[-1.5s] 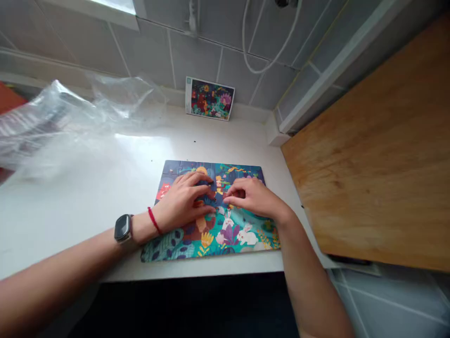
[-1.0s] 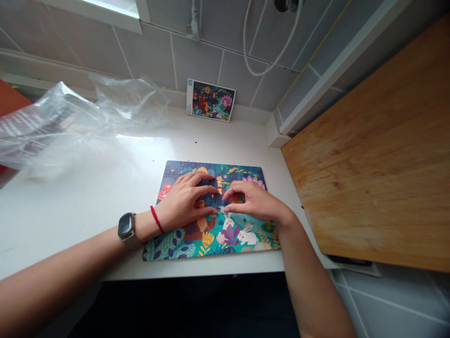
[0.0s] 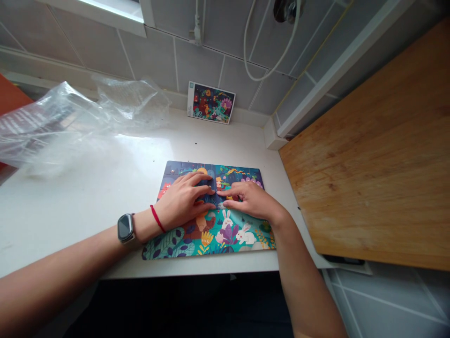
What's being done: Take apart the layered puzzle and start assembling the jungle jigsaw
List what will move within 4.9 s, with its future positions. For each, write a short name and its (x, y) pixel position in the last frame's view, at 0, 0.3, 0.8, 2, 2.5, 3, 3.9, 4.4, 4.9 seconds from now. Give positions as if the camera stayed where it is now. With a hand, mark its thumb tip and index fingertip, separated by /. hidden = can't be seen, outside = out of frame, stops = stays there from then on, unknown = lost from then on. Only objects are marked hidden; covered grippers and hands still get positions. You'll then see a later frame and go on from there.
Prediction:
left hand: (214, 206)/(213, 194) (214, 206)/(214, 197) (185, 191)/(192, 174) (221, 213)/(228, 209) (219, 223)/(228, 214) (222, 227)/(232, 209) (145, 156)/(165, 155) (162, 251)/(162, 196) (162, 256)/(164, 202)
right hand: (224, 203)/(216, 193) (221, 204)/(216, 195) (235, 178)/(232, 180) (232, 192)/(225, 187) (236, 193)/(234, 191) (247, 170)/(248, 174) (284, 187)/(274, 190) (253, 227)/(257, 209) (244, 233)/(252, 210)

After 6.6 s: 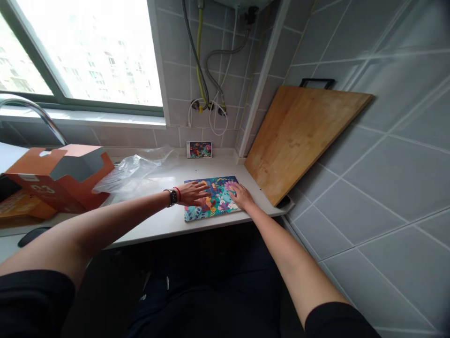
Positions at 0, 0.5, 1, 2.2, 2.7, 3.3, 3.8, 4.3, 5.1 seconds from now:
left hand: (203, 204)/(210, 196) (190, 191)/(195, 174) (189, 196)/(196, 183) (190, 198)/(197, 180) (190, 192)/(197, 177) (196, 185)/(198, 185) (194, 185)/(197, 185) (195, 181)/(197, 182) (196, 179)/(196, 182)
right hand: (229, 192)/(230, 186) (233, 188)/(237, 183) (233, 188)/(239, 184) (209, 180)/(209, 175) (209, 181)/(210, 175) (209, 180)/(208, 178) (211, 181)/(211, 181) (212, 179)/(212, 179) (214, 177)/(213, 177)

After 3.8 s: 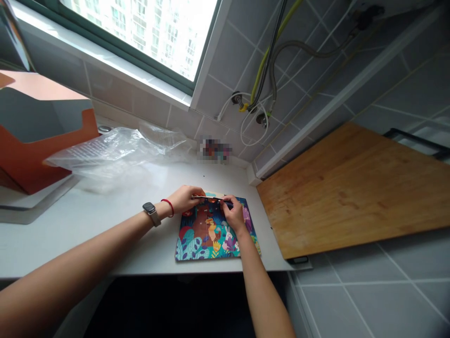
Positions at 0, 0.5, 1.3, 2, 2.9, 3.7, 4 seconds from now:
left hand: (200, 199)/(203, 200) (207, 198)/(206, 197) (208, 195)/(205, 197) (197, 198)/(199, 194) (191, 217)/(201, 197) (197, 214)/(203, 206) (199, 211)/(203, 203)
right hand: (222, 201)/(221, 201) (225, 201)/(224, 200) (230, 199)/(228, 198) (225, 200)/(223, 200) (231, 205)/(228, 201) (226, 204)/(226, 201) (218, 207)/(222, 196)

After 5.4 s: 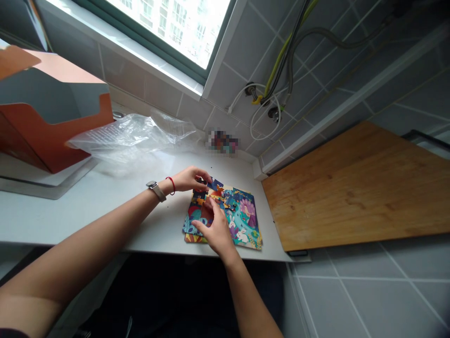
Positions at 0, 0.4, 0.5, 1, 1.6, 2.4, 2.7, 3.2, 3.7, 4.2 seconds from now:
bunch of navy and red jigsaw pieces: (213, 187) (215, 184) (217, 190) (210, 179) (237, 178) (226, 180) (225, 182) (231, 178) (227, 180) (248, 177)
left hand: (210, 190)/(211, 184) (213, 189)/(213, 182) (215, 196)/(215, 189) (214, 172)/(208, 172) (214, 185)/(221, 173) (219, 185)/(218, 185) (219, 186)/(220, 190) (219, 185)/(221, 189) (228, 186)/(219, 179) (222, 192)/(219, 191)
right hand: (193, 221)/(208, 196) (218, 189)/(215, 189) (222, 186)/(220, 189) (211, 177)/(214, 176) (243, 177)/(242, 175) (233, 180)/(234, 178) (232, 179)/(232, 178) (238, 178)/(237, 177) (230, 181)/(229, 177) (252, 177)/(256, 173)

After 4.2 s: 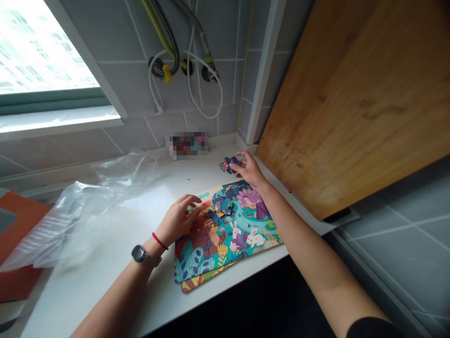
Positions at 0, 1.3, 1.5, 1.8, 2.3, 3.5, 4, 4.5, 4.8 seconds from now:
dark teal forest jigsaw layer with rabbits: (226, 229) (226, 229) (227, 231) (227, 232) (225, 232) (234, 229) stops
bunch of navy and red jigsaw pieces: (230, 165) (252, 160) stops
left hand: (202, 207)/(201, 206) (222, 211)/(216, 194) (227, 214)/(222, 195) (226, 213)/(224, 197) (231, 190)/(235, 181) (245, 184)/(241, 185) (247, 186)/(238, 178) (250, 193)/(248, 189) (251, 191)/(243, 188)
right hand: (229, 165)/(234, 156) (229, 180)/(228, 176) (236, 193)/(232, 180) (244, 190)/(244, 179) (248, 188)/(252, 181) (248, 184)/(247, 181) (256, 180)/(248, 183) (251, 186)/(252, 190) (252, 187)/(247, 187)

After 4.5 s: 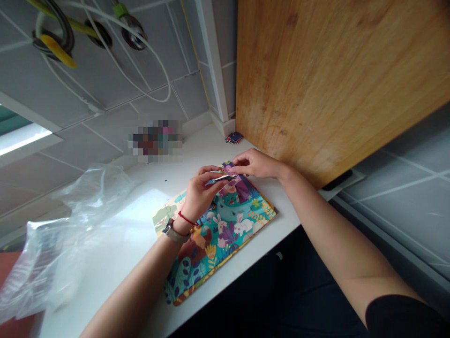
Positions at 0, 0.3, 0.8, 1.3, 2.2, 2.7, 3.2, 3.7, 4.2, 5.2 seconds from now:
bunch of blue and purple jigsaw pieces: (221, 177) (220, 176) (218, 178) (228, 182) (202, 167) (208, 170) (200, 173) (205, 177) (198, 179) (229, 135)
left hand: (228, 181)/(227, 177) (227, 180)/(221, 177) (224, 182)/(220, 178) (233, 189)/(231, 184) (206, 166)/(197, 163) (203, 165)/(210, 170) (206, 167)/(201, 159) (197, 167)/(202, 164) unknown
right hand: (228, 173)/(233, 176) (227, 175)/(225, 175) (244, 204)/(241, 198) (235, 200)/(232, 193) (226, 182)/(227, 178) (209, 170)/(217, 163) (203, 163)/(209, 161) (203, 165)/(203, 167) (197, 179)/(188, 169) (228, 141)/(228, 136)

